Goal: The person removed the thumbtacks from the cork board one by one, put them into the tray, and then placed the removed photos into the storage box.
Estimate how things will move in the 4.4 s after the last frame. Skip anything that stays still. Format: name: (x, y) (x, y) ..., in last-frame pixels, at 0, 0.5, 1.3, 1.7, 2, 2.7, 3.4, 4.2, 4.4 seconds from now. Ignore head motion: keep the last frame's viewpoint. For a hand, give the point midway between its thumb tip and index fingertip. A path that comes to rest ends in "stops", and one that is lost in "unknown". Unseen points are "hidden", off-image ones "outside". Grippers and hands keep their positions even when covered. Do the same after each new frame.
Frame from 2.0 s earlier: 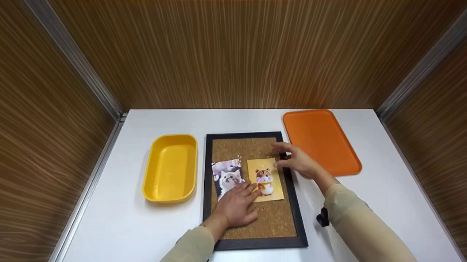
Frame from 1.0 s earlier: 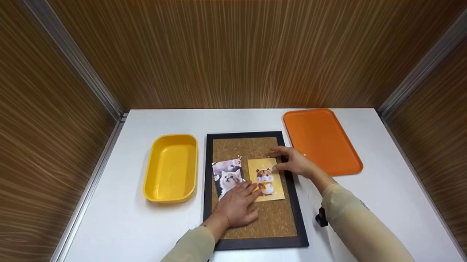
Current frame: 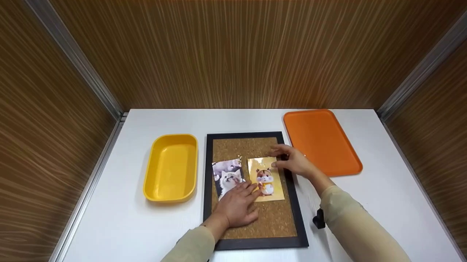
yellow hamster photo: (266, 179) (266, 179) (265, 179) (265, 179) (265, 179) (265, 179) (265, 179) (267, 173) (267, 169)
left hand: (264, 198) (264, 198) (264, 197) (264, 198) (264, 197) (264, 197) (265, 198) (253, 188) (243, 181)
right hand: (275, 154) (276, 152) (276, 158) (278, 165) (278, 169) (279, 173) (280, 175) (282, 169) (282, 167)

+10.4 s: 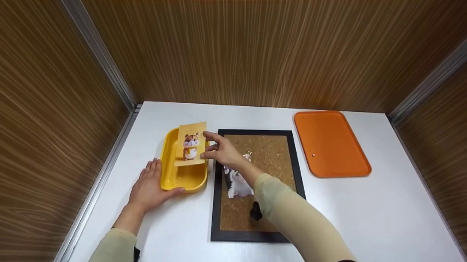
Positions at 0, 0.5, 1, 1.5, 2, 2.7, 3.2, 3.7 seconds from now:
yellow hamster photo: (190, 144) (188, 143) (185, 146) (183, 147) (180, 149) (181, 153) (180, 156) (183, 157)
right hand: (206, 142) (202, 141) (199, 143) (196, 144) (193, 146) (193, 149) (192, 148) (193, 144)

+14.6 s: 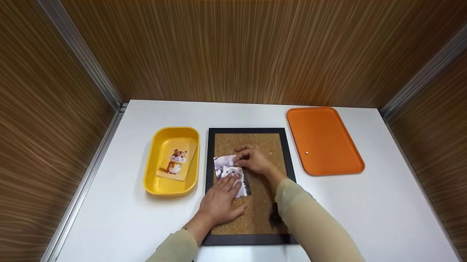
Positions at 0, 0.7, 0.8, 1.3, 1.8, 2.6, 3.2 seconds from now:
small metal thumbtack: (235, 162) (235, 160) (235, 160) (236, 159) (238, 156) (249, 145) (265, 137)
right hand: (239, 161) (239, 157) (239, 157) (241, 155) (242, 153) (254, 143) (270, 137)

